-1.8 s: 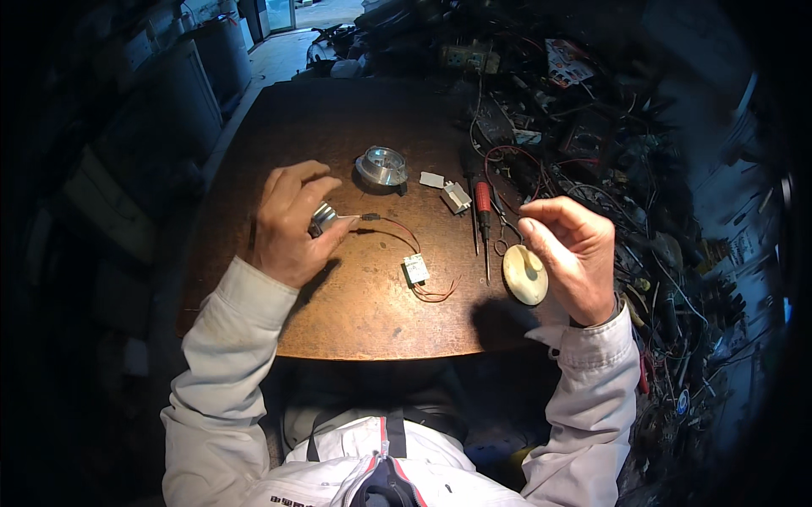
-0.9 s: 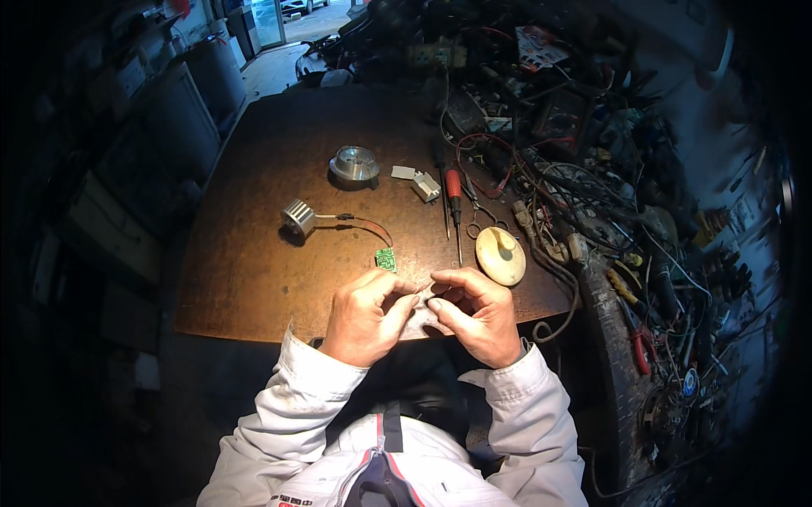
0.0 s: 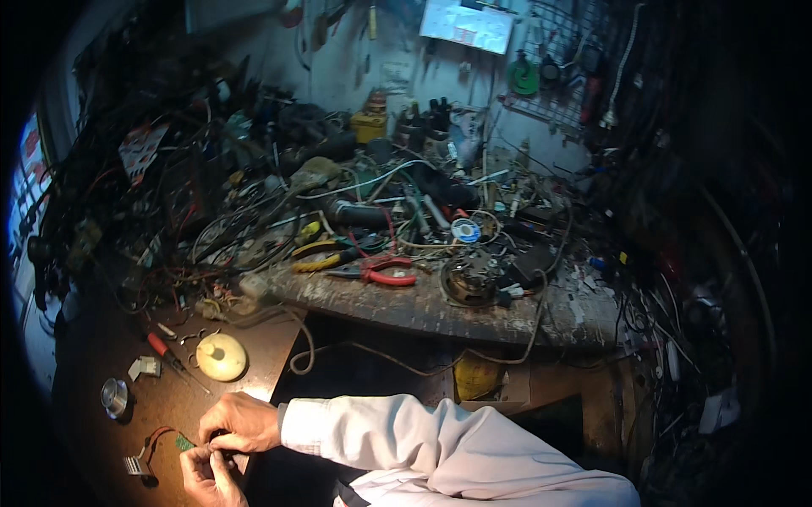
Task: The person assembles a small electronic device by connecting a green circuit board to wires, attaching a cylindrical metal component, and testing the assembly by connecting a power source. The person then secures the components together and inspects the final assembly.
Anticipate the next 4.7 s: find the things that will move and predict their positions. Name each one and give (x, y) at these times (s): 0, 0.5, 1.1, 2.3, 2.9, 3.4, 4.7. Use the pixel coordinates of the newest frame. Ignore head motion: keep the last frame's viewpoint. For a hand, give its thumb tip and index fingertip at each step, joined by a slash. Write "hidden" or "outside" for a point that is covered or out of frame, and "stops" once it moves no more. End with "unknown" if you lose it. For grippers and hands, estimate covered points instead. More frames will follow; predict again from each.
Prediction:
green circuit board with wires: (184, 444) (176, 448) (192, 442) (195, 436) stops
beige power socket on a cord: (211, 308) (211, 308) (211, 308) (211, 308) (213, 283) (252, 396) (246, 405)
left hand: (214, 444)/(206, 433) (200, 449)/(202, 448) (227, 450)/(226, 445) (228, 443)/(227, 436) (225, 439)/(225, 435) (229, 441)/(230, 437) (232, 438)/(232, 433)
right hand: (221, 445)/(212, 439) (212, 450)/(210, 443) (238, 441)/(220, 435) (217, 336)/(214, 331) (220, 296)/(225, 279) (268, 389)/(237, 392) (261, 397)/(231, 402)

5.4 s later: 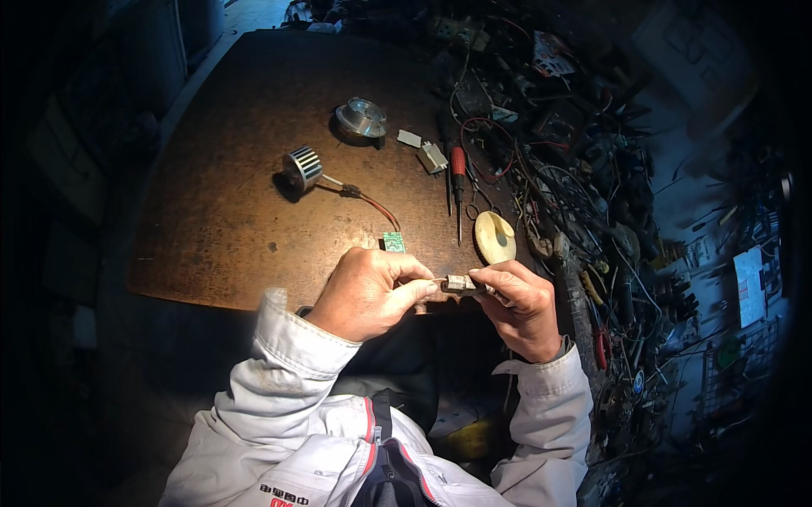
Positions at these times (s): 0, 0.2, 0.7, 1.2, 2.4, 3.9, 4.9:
left hand: (430, 288)/(432, 283) (428, 289)/(431, 281) (428, 288)/(430, 283) (430, 286)/(431, 282) (420, 277)/(428, 267) (420, 260)/(421, 253) (270, 220)/(270, 213)
right hand: (483, 297)/(471, 272) (483, 295)/(471, 272) (481, 295)/(468, 272) (476, 295)/(468, 275) (464, 289)/(462, 269) (460, 286)/(467, 261) (381, 121)/(385, 116)

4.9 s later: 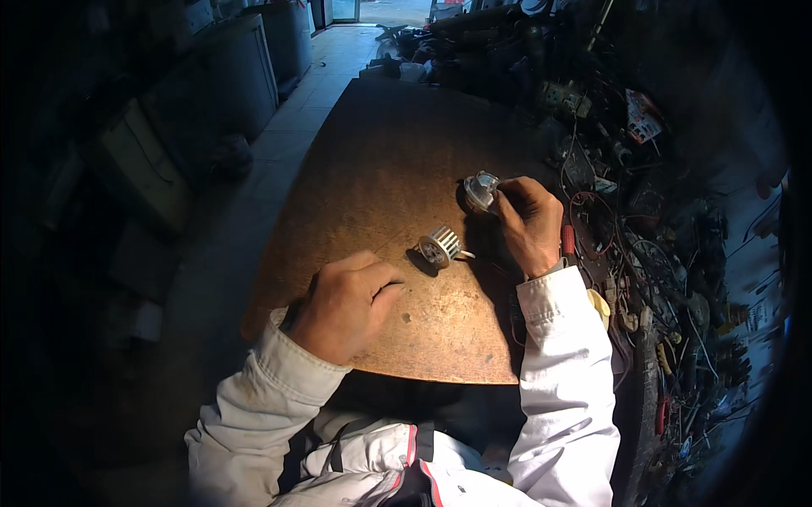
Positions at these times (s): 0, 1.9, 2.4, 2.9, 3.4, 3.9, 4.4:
finned cylindrical metal LED module: (439, 246) (439, 246) (439, 246) (439, 246) (445, 253) (435, 240) (423, 227)
right hand: (502, 196)/(505, 191) (748, 390)/(747, 394) (747, 402)/(753, 393) (755, 274)/(760, 258) (496, 194)/(527, 163) (467, 212)/(506, 177) (480, 211)/(508, 173)

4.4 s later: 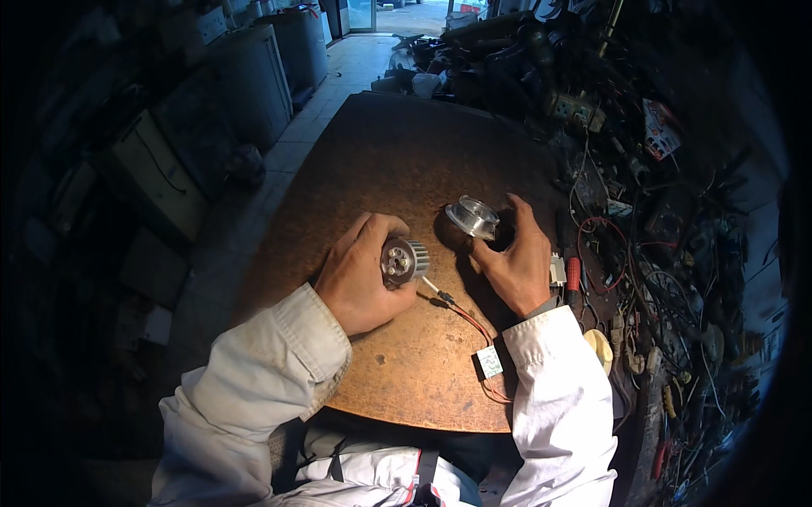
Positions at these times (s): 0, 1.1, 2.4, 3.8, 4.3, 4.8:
finned cylindrical metal LED module: (405, 261) (407, 262) (403, 250) (393, 256) (383, 237) (391, 244)
green circuit board with wires: (488, 363) (483, 361) (477, 372) (452, 405) (426, 371) (384, 379)
round metal lamp housing with lens: (473, 218) (469, 223) (455, 235) (469, 243) (460, 257) (464, 261)
left hand: (406, 278)/(399, 229) (413, 276)/(408, 234) (422, 279)/(412, 239) (406, 286)/(417, 232) (392, 268)/(393, 190) (403, 281)/(407, 207)
right hand: (476, 239)/(510, 196) (451, 240)/(499, 209) (446, 260)/(471, 214) (454, 293)/(474, 197) (473, 286)/(461, 212) (482, 291)/(462, 218)

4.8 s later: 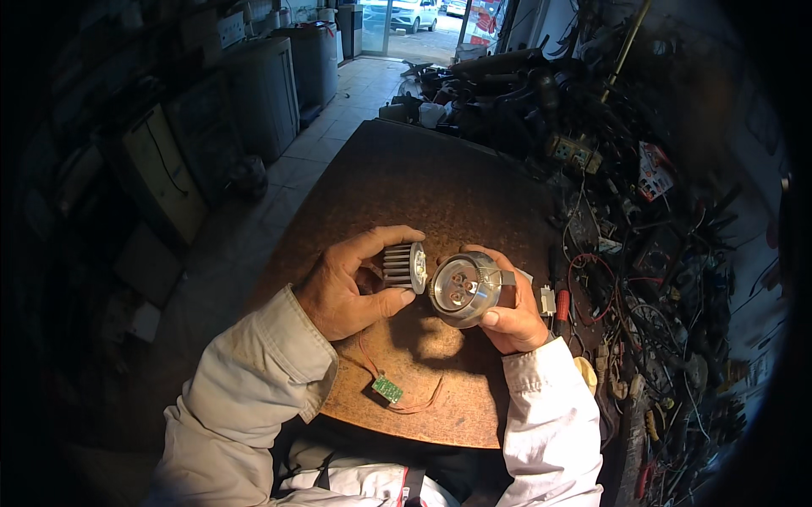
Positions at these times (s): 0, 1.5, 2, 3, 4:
finned cylindrical metal LED module: (403, 267) (422, 285) (425, 287) (430, 286) (440, 287)
green circuit board with wires: (387, 390) (361, 391) (359, 391) (352, 379) (360, 375)
round metal lamp housing with lens: (464, 288) (451, 289) (449, 291) (446, 303) (455, 304)
left hand: (408, 303)/(415, 235) (419, 288)/(423, 262) (420, 295)/(423, 264) (422, 303)/(437, 266) (438, 303)/(440, 260)
right hand: (479, 315)/(463, 248) (452, 316)/(451, 253) (448, 319)/(450, 256) (427, 337)/(435, 268) (442, 316)/(446, 262)

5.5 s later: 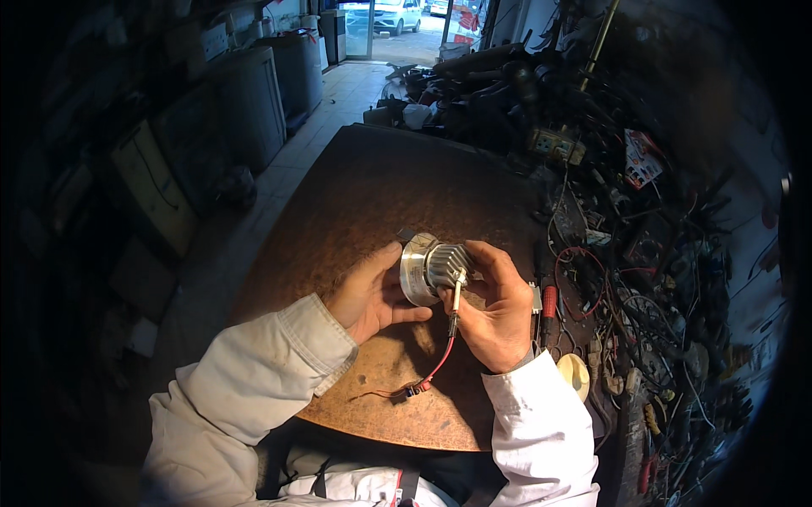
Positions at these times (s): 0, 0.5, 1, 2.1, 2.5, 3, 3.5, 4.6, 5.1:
finned cylindrical metal LED module: (448, 266) (446, 269) (447, 277) (468, 279) (462, 281) (451, 281) (456, 280) (444, 283) (443, 284)
green circuit board with wires: (403, 394) (411, 389) (416, 392) (454, 392) (456, 392) (450, 396) (476, 382) stops
round metal lamp housing with lens: (417, 269) (414, 272) (417, 276) (429, 278) (428, 282) (419, 282) (427, 292) (418, 289) (416, 288)
left hand: (392, 246)/(422, 250) (391, 246)/(426, 255) (403, 261)/(423, 252) (405, 267)/(430, 249) (412, 272)/(434, 257) (405, 274)/(427, 258) (408, 277)/(439, 274) (410, 276)/(424, 269) (410, 273)/(416, 263)
right hand: (439, 288)/(463, 243) (443, 294)/(462, 239) (448, 311)/(459, 252) (475, 300)/(472, 248) (471, 297)/(468, 252) (461, 296)/(462, 256) (476, 277)/(456, 260) (458, 296)/(452, 262) (451, 300)/(451, 257)

